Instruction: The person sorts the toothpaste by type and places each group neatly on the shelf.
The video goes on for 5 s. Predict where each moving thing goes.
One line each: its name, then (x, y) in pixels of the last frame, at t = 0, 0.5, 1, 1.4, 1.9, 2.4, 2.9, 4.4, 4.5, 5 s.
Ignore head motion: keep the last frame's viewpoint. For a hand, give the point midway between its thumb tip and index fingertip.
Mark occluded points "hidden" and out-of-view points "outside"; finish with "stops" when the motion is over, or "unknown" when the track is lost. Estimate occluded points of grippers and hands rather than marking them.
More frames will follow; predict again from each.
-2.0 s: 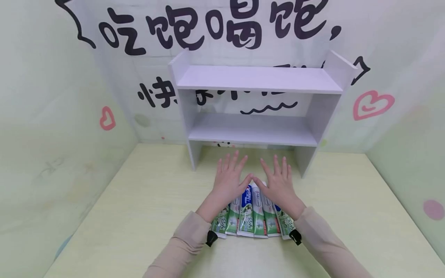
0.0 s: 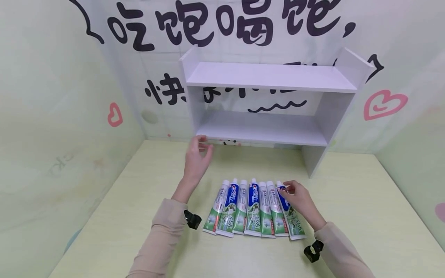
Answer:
blue and green Crest toothpaste tube: (291, 212) (291, 212) (291, 212) (291, 212) (292, 212) (291, 211) (288, 210) (293, 186) (294, 183) (302, 163)
left hand: (202, 141) (188, 131) (186, 122) (189, 120) (190, 122) (190, 126) stops
right hand: (274, 188) (276, 192) (277, 196) (278, 198) (278, 202) (278, 204) (279, 203) (282, 178) (282, 175) (290, 154)

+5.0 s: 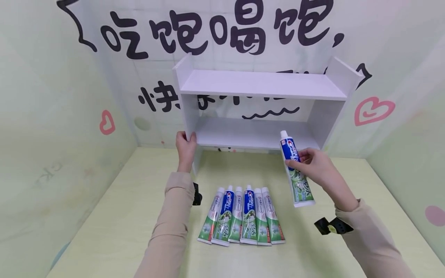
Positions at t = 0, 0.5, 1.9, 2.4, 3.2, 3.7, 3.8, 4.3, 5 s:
blue and green Crest toothpaste tube: (296, 171) (304, 150) (309, 89) (310, 82) stops
right hand: (284, 160) (292, 138) (295, 83) (297, 76) (298, 78) (298, 78) (299, 77) (303, 73) (291, 74)

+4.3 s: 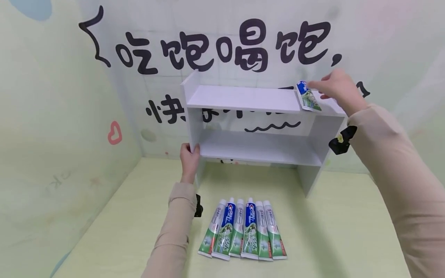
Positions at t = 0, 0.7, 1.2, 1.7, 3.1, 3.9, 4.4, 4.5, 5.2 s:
right hand: (303, 88) (292, 90) (283, 113) (276, 134) (264, 192) (261, 209) (262, 211) (262, 212) (262, 215)

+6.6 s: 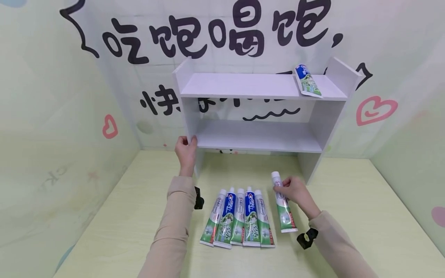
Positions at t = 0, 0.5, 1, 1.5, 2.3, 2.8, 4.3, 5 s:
silver and green toothpaste tube: (283, 204) (288, 190) (293, 175) (296, 158) (292, 148) (289, 141) stops
right hand: (271, 188) (276, 173) (282, 160) (286, 144) (283, 132) (282, 128) (280, 126) (273, 135)

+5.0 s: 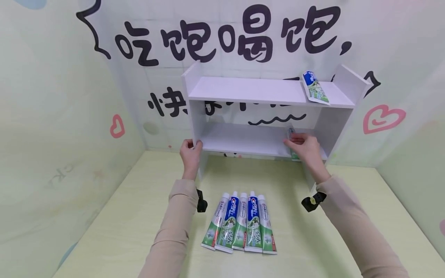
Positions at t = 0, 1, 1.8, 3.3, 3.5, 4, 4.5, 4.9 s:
silver and green toothpaste tube: (266, 225) (266, 225) (266, 225) (268, 227) (269, 225) (270, 214) (269, 199) (268, 189)
right hand: (279, 139) (268, 165) (259, 192) (257, 219) (258, 218) (260, 205) (259, 190) (259, 180)

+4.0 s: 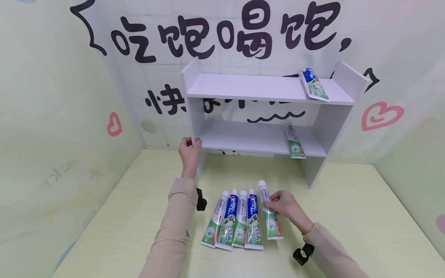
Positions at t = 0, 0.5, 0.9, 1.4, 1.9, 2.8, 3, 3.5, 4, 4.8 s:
silver and green toothpaste tube: (269, 212) (269, 197) (268, 187) (270, 167) (270, 155) (266, 142) (266, 140) (268, 139) stops
right hand: (259, 203) (258, 188) (258, 178) (260, 159) (261, 147) (257, 134) (258, 133) (262, 130) (262, 130) (262, 122)

